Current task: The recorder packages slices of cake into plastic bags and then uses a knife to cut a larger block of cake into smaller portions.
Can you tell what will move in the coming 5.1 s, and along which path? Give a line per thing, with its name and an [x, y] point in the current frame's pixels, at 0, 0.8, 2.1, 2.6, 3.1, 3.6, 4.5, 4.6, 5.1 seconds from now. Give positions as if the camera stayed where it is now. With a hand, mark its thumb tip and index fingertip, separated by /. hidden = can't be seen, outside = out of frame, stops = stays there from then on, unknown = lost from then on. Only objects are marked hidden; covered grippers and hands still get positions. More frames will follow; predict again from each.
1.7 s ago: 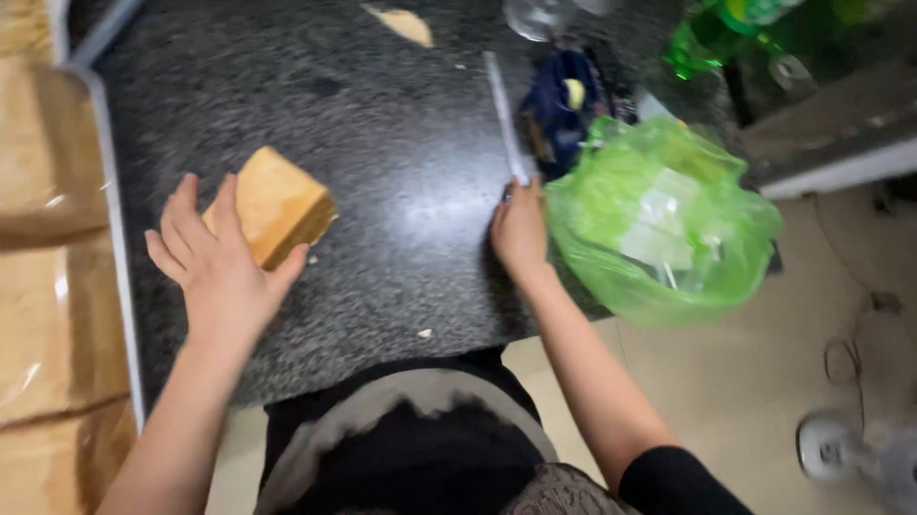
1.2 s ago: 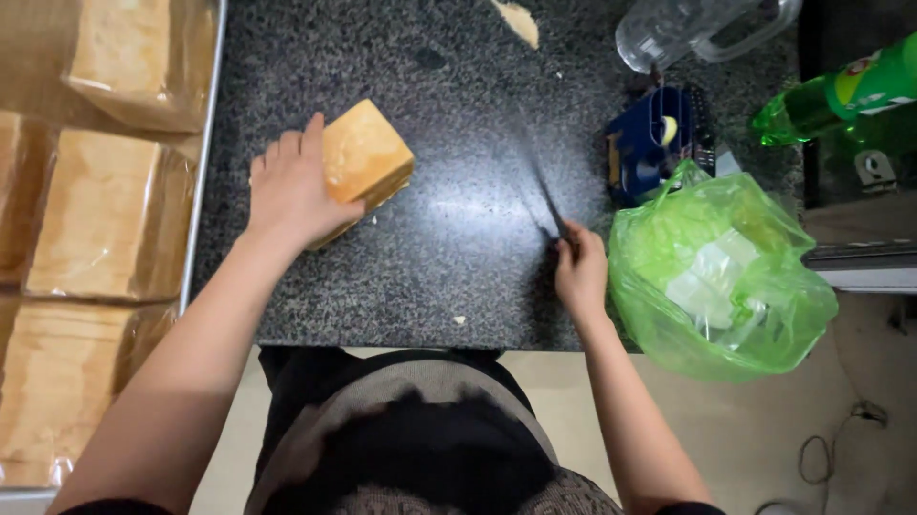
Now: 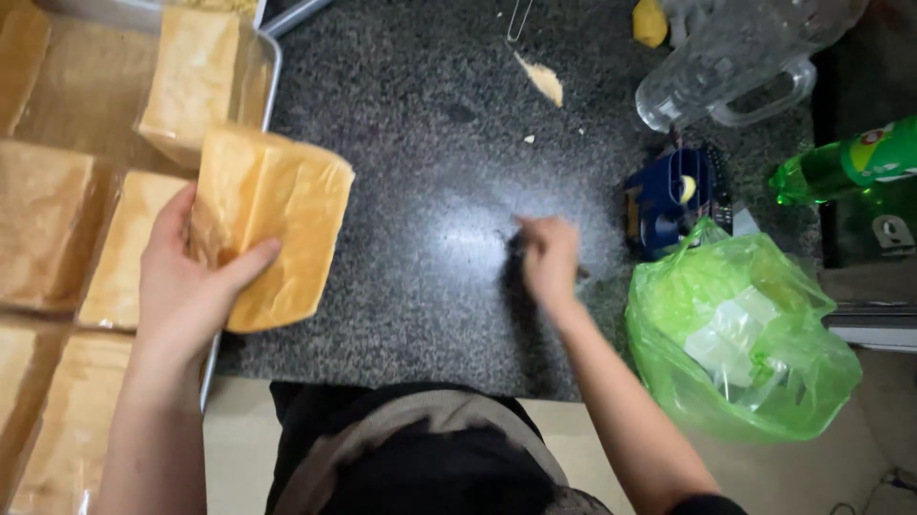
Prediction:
golden rectangular cake loaf: [272, 226] [438, 245] [443, 253] [443, 253] [445, 256] [474, 207] [482, 207] stops
long bread knife: [542, 246] [541, 186] [568, 262] [584, 274] [588, 237] [570, 230] [552, 249] [555, 248] [562, 266]
left hand: [275, 244]/[204, 184] [480, 283]/[471, 209] [549, 150]/[547, 140] [501, 110]/[479, 110] [457, 289]/[437, 200] [482, 239]/[477, 158] [528, 227]/[512, 153] stops
right hand: [528, 236]/[518, 228] [552, 257]/[554, 240] [580, 338]/[578, 317] [575, 352]/[593, 317] [560, 318]/[567, 295] [569, 313]/[581, 288] [569, 326]/[574, 302] [574, 329]/[578, 304] [582, 345]/[586, 319]

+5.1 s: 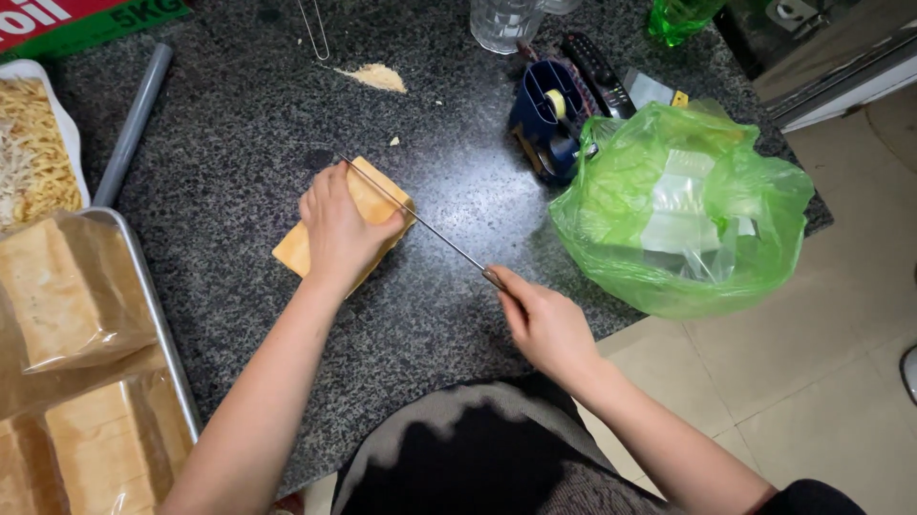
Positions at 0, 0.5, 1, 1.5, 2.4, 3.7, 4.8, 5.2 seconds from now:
long bread knife: [441, 237] [437, 236] [414, 217] [367, 182] [421, 225] [400, 212] [418, 232] [423, 236]
left hand: [399, 216]/[341, 162] [399, 218]/[341, 163] [400, 219]/[342, 164] [398, 221]/[343, 165] [401, 222]/[346, 165] [386, 239]/[329, 182] [382, 239]/[344, 183] [381, 239]/[349, 185]
right hand: [501, 297]/[492, 271] [502, 297]/[491, 269] [475, 274]/[465, 251] [415, 223]/[410, 208] [473, 277]/[463, 255] [453, 272]/[457, 255] [479, 300]/[477, 280] [484, 306]/[482, 285]

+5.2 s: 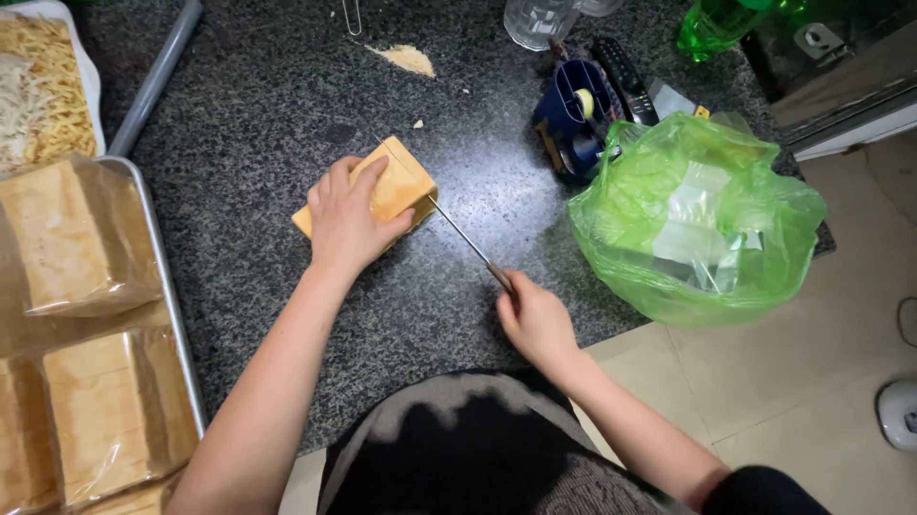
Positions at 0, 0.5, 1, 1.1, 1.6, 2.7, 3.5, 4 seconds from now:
long bread knife: [449, 219] [440, 206] [447, 215] [435, 201] [450, 223] [464, 237] [441, 216] [431, 206]
right hand: [503, 295]/[502, 274] [489, 274]/[484, 252] [499, 285]/[497, 264] [483, 268]/[483, 250] [506, 297]/[503, 276] [518, 308]/[517, 288] [494, 287]/[492, 266] [483, 271]/[482, 253]

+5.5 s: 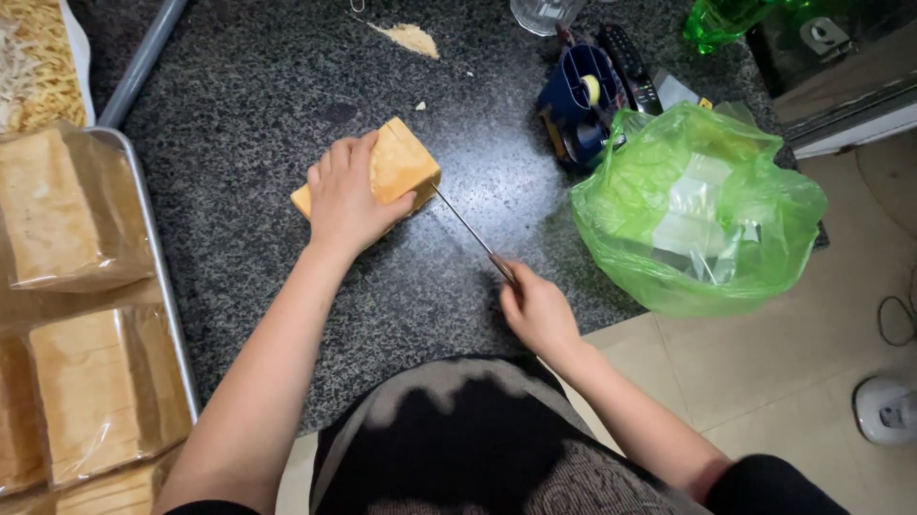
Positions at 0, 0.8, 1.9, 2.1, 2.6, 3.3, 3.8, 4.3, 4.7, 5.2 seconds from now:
long bread knife: [451, 209] [439, 195] [465, 221] [458, 208] [432, 175] [455, 185] [444, 183] [439, 180] [444, 184] [449, 182]
left hand: [410, 202]/[371, 133] [410, 202]/[370, 134] [384, 210]/[306, 155] [353, 258]/[273, 220] [342, 254]/[293, 219] [360, 250]/[310, 217] [341, 248]/[294, 217] [327, 247]/[277, 217] [390, 192]/[340, 133] [406, 181]/[360, 111]
right hand: [506, 288]/[502, 264] [486, 266]/[485, 247] [516, 299]/[514, 278] [509, 281]/[506, 262] [480, 245]/[480, 228] [496, 253]/[490, 231] [491, 245]/[489, 229] [492, 250]/[492, 235] [493, 251]/[495, 228] [494, 244]/[491, 220]

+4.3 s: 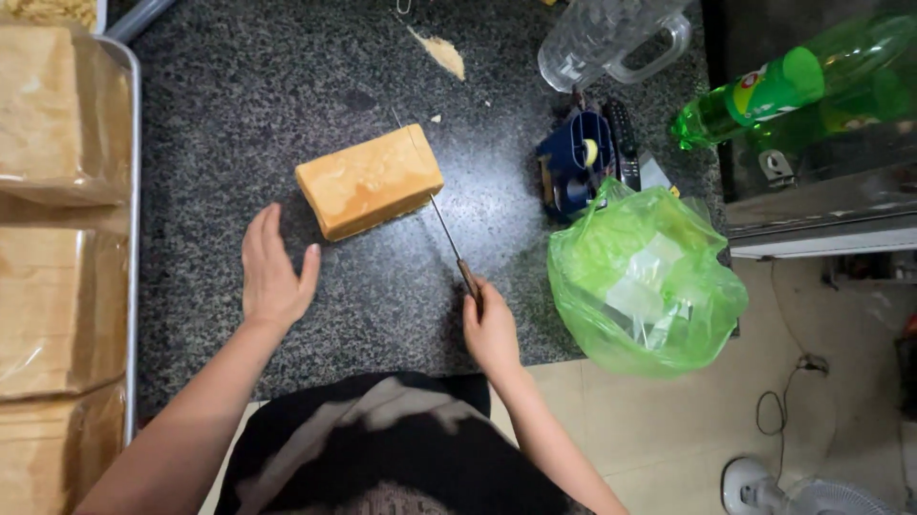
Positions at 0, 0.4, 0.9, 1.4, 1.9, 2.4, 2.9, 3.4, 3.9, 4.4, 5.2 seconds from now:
long bread knife: [440, 216] [444, 222] [450, 223] [440, 200] [457, 248] [434, 201] [452, 241] [433, 205] [437, 218] [444, 232] [439, 220]
left hand: [314, 249]/[274, 207] [398, 220]/[370, 154] [414, 212]/[391, 135] stops
right hand: [471, 296]/[473, 280] [473, 297]/[479, 275] [476, 292]/[479, 269] [465, 264]/[468, 247] [487, 323]/[488, 301] [458, 265]/[460, 246] [482, 317]/[482, 295] [461, 276]/[462, 257] [465, 294]/[467, 272] [473, 308]/[475, 288] [468, 298]/[470, 276]

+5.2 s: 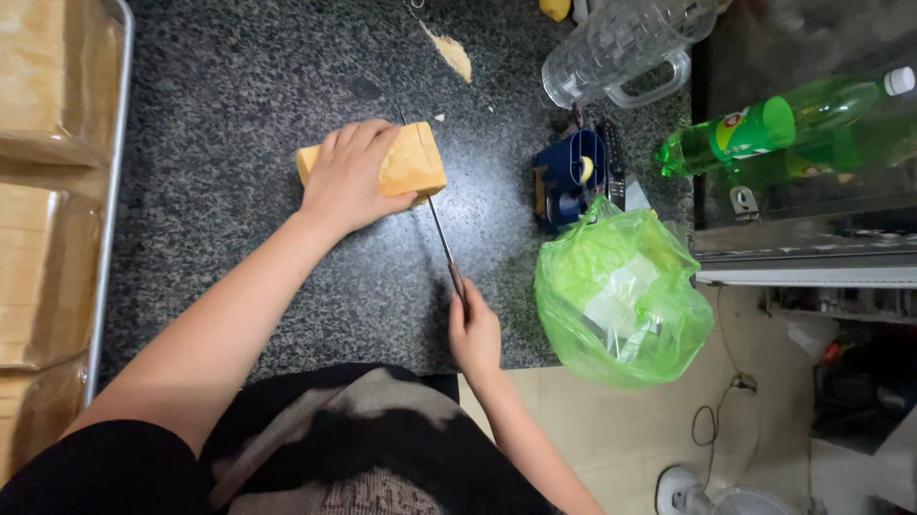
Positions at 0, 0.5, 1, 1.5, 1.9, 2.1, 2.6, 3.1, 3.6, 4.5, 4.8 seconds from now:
long bread knife: [436, 216] [434, 206] [443, 240] [433, 199] [446, 242] [440, 224] [444, 237] [432, 200] [445, 241] [436, 230] [427, 198]
right hand: [455, 297]/[459, 275] [450, 280]/[454, 258] [462, 318]/[468, 297] [451, 272]/[456, 253] [467, 323]/[470, 300] [460, 299]/[464, 280] [464, 312]/[468, 292] [449, 271]/[454, 251] [462, 317]/[465, 294] [455, 305]/[458, 284] [442, 265]/[447, 245]

